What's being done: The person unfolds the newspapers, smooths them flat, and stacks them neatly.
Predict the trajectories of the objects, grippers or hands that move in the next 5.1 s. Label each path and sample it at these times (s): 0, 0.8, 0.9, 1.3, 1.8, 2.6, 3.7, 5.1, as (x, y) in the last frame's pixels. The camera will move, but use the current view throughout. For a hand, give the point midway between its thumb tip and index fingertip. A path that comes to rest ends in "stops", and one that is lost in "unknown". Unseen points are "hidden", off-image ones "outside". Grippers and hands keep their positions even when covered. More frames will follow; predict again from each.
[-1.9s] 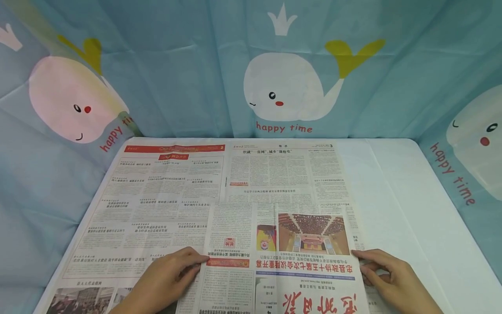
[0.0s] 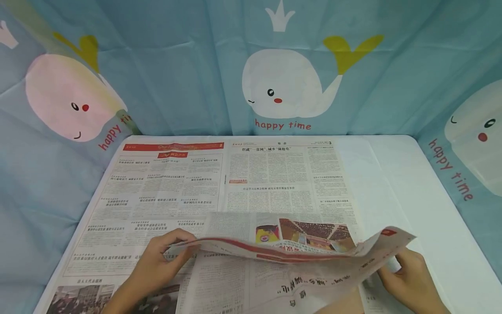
newspaper with red-orange back page: (284, 260) (280, 226) (279, 222) (280, 216) stops
left hand: (191, 249) (199, 217) (200, 214) (202, 203) (205, 193) (208, 194) (211, 199) (210, 210)
right hand: (367, 252) (356, 219) (354, 215) (350, 200) (344, 185) (337, 181) (338, 186) (225, 212)

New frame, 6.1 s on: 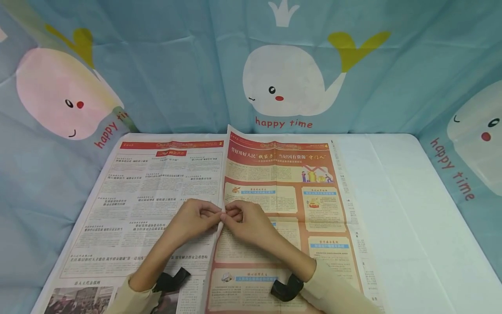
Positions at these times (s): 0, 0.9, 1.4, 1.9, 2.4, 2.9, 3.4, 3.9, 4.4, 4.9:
newspaper with red-orange back page: (282, 216) (285, 217) (284, 217) (281, 217) (269, 219) (266, 221) (266, 221) (271, 223) (271, 223) (289, 220)
left hand: (218, 218) (224, 220) (222, 219) (218, 220) (210, 219) (196, 224) (183, 225) (166, 224) (144, 224) (143, 225)
right hand: (216, 215) (223, 218) (224, 219) (238, 216) (269, 213) (300, 209) (326, 209) (353, 203) (374, 206) (411, 205)

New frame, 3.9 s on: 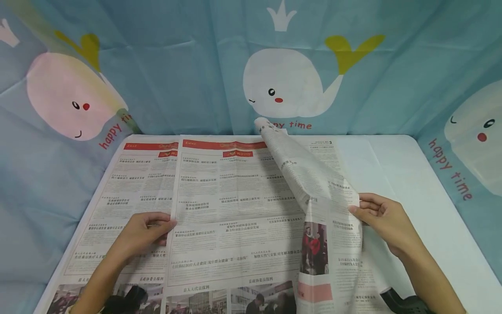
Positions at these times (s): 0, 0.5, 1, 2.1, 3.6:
newspaper with red-orange back page: (271, 222) (271, 222) (289, 220) (262, 220) (265, 220)
left hand: (168, 223) (146, 223) (145, 224) (116, 223) (116, 226)
right hand: (352, 203) (373, 206) (409, 205) (397, 212) (399, 211)

